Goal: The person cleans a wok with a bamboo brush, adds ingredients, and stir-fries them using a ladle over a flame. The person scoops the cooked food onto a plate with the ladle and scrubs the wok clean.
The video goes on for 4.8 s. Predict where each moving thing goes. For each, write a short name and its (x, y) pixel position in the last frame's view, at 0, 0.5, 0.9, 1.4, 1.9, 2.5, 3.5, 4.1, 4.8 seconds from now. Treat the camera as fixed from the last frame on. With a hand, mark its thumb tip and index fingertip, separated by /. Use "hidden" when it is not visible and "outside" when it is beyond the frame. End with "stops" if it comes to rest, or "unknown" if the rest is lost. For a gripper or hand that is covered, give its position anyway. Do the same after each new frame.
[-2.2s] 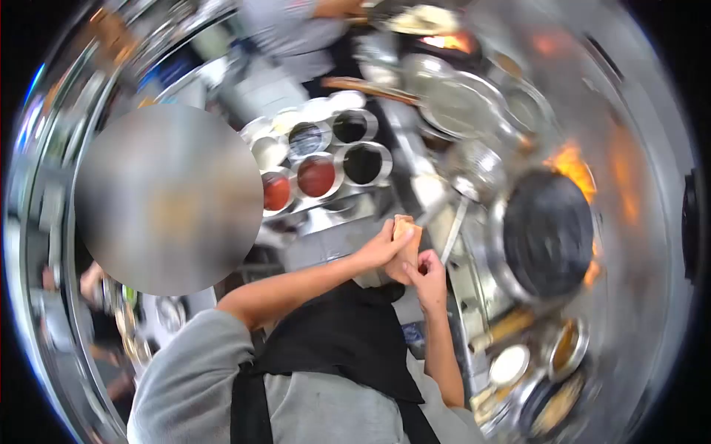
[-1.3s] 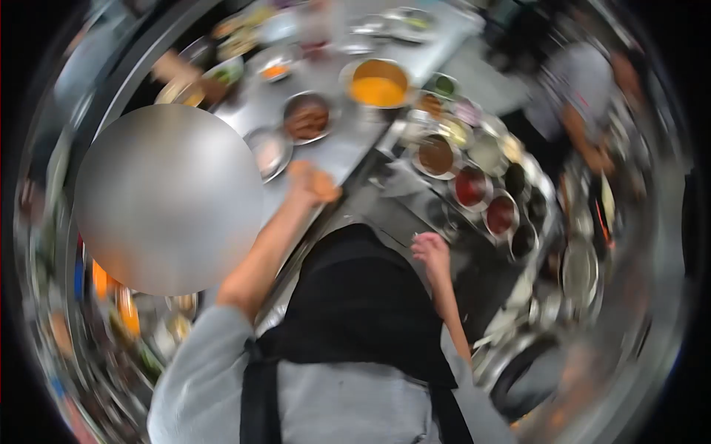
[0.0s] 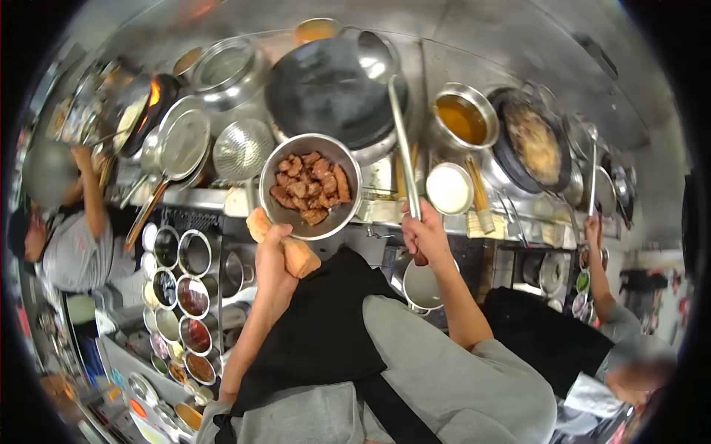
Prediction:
orange folded cloth: (287, 246) (242, 226) (242, 109) (293, 69) (239, 228) (300, 432) (219, 438) outside outside
steel mixing bowl: (310, 186) (284, 172) (272, 89) (251, 137) (237, 181) (278, 424) outside stops
long steel ladle with wooden grip: (400, 139) (463, 156) (399, 130) (357, 126) (355, 146) (339, 159) (182, 358) (223, 433) (230, 443)
clear plastic jug of red sauce: outside outside outside outside outside outside (206, 440) outside outside
browned meat pieces: (310, 186) (289, 177) (284, 99) (329, 104) stops
left hand: (285, 229)/(287, 222) (246, 206)/(253, 200) (259, 105)/(252, 90) (288, 70)/(286, 62) (234, 214)/(237, 215) (290, 438)/(293, 436) outside/(215, 441) outside outside
right hand: (406, 222)/(404, 213) (443, 197)/(443, 193) (397, 183)/(394, 176) (345, 177)/(352, 174) (363, 253)/(366, 233) (333, 201)/(315, 201) (221, 424)/(219, 413) outside outside

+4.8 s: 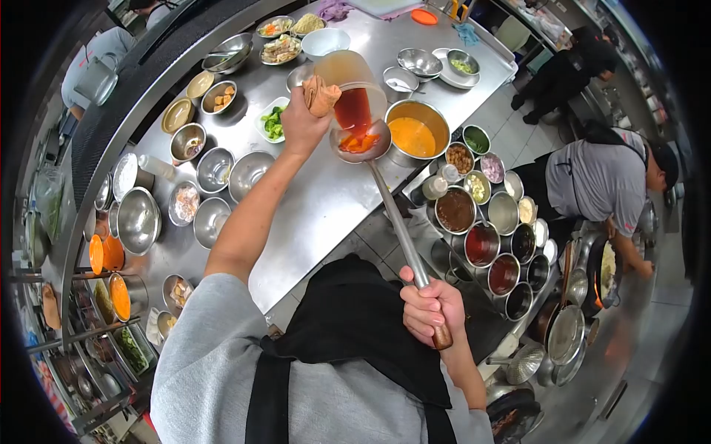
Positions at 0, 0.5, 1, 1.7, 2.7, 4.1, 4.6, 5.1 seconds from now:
orange folded cloth: (321, 97) (325, 93) (311, 88) (353, 107) (533, 423) (365, 206) stops
long steel ladle with wooden grip: (397, 222) (406, 220) (410, 214) (549, 363) (490, 443) hidden hidden hidden
small metal spoon: hidden hidden hidden hidden hidden (493, 182) (471, 160) (484, 158)
left hand: (331, 106)/(310, 93) (334, 103)/(314, 86) (325, 88)/(300, 81) (335, 83)/(344, 96) (543, 425)/(532, 420) (375, 212)/(359, 202) stops
right hand: (425, 290)/(412, 276) (434, 289)/(421, 275) (444, 288)/(431, 276) (500, 415)/(506, 404) (465, 441)/outside (506, 191)/(506, 192) (475, 168)/(475, 168) (492, 161)/(487, 157)

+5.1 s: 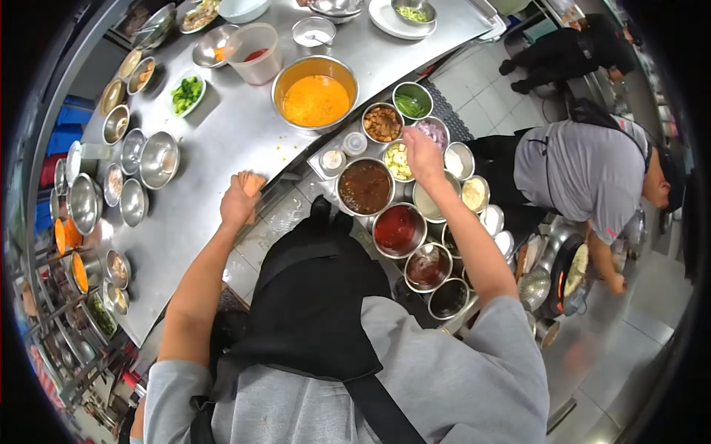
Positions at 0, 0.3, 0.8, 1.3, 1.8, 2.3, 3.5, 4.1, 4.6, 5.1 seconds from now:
orange folded cloth: (251, 185) (254, 186) (254, 187) (253, 186) (253, 187) (252, 187) (253, 187) (253, 187) (250, 191) (251, 217)
small metal spoon: (398, 130) (398, 135) (395, 142) (388, 150) (395, 143) (404, 143) (394, 141) (389, 143) (442, 290) (469, 416)
left hand: (259, 195)/(241, 184) (261, 197)/(242, 186) (261, 197)/(241, 186) (260, 196)/(241, 185) (260, 197)/(241, 186) (261, 196)/(240, 184) (261, 197)/(242, 186) (262, 196)/(242, 186) (262, 198)/(250, 177) (267, 217)/(252, 197)
right hand: (408, 136)/(405, 129) (411, 138)/(408, 132) (409, 137)/(404, 134) (402, 162)/(397, 157) (411, 139)/(404, 138) (422, 146)/(417, 141) (413, 139)/(408, 136) (411, 149)/(406, 144) (443, 189)/(436, 180) (451, 439)/(458, 430)

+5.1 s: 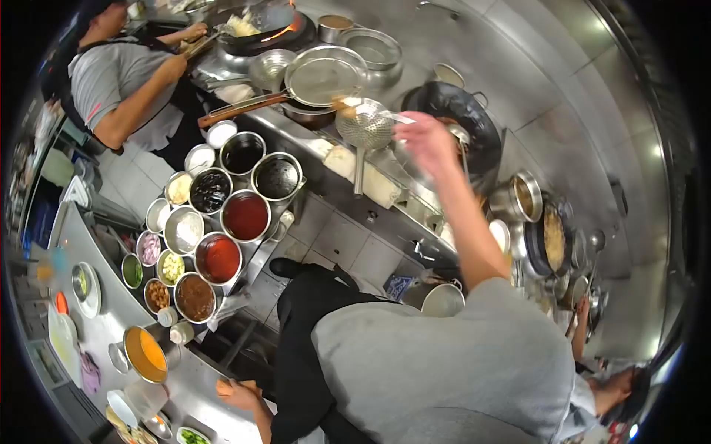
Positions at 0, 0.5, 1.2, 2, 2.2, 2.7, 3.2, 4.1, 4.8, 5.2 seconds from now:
orange folded cloth: (239, 388) (220, 365) (181, 378) (420, 256) (479, 239) (523, 225) (489, 203) (464, 206) (431, 207) (460, 206)
small metal spoon: (372, 113) (312, 139) hidden hidden hidden hidden hidden hidden hidden hidden
left hand: (232, 378)/(225, 389) (205, 357)/(210, 341) (171, 368)/(159, 363) (369, 206)/(403, 208) (453, 211)/(456, 213) (501, 197)/(500, 202) (501, 196)/(487, 188) (477, 202)/(464, 200) (444, 201)/(437, 203) (472, 196)/(465, 198)
right hand: (417, 121)/(403, 116) (345, 135)/(339, 134) (167, 303)/(167, 308) (456, 267)/(455, 254) (509, 243)/(509, 241) (548, 231)/(545, 225) (467, 233)/(461, 240) (422, 256)/(421, 252) (485, 251)/(480, 235) (456, 217)/(458, 211)

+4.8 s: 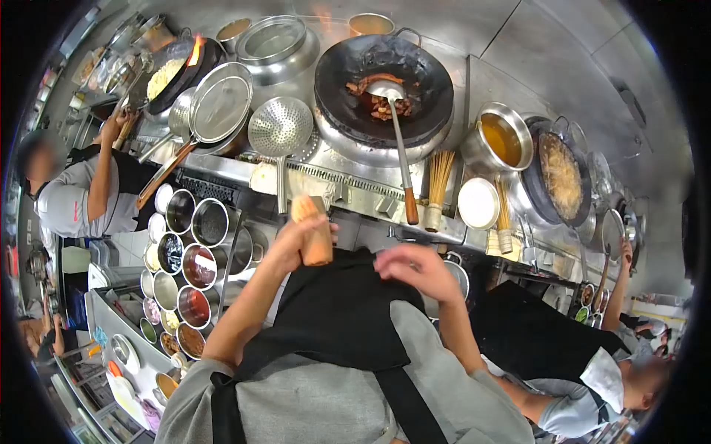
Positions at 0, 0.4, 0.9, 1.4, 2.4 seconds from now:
orange folded cloth: (312, 230) (348, 216) hidden hidden (324, 213)
left hand: (323, 218)/(327, 217) (352, 202)/(362, 198) (85, 295)/(108, 313) (86, 275)/(100, 287) (331, 196)/(347, 193)
right hand: (388, 275)/(377, 253) (346, 233)/(353, 220) (424, 220)/(447, 215) (435, 222)/(450, 217) (403, 171)/(414, 155)

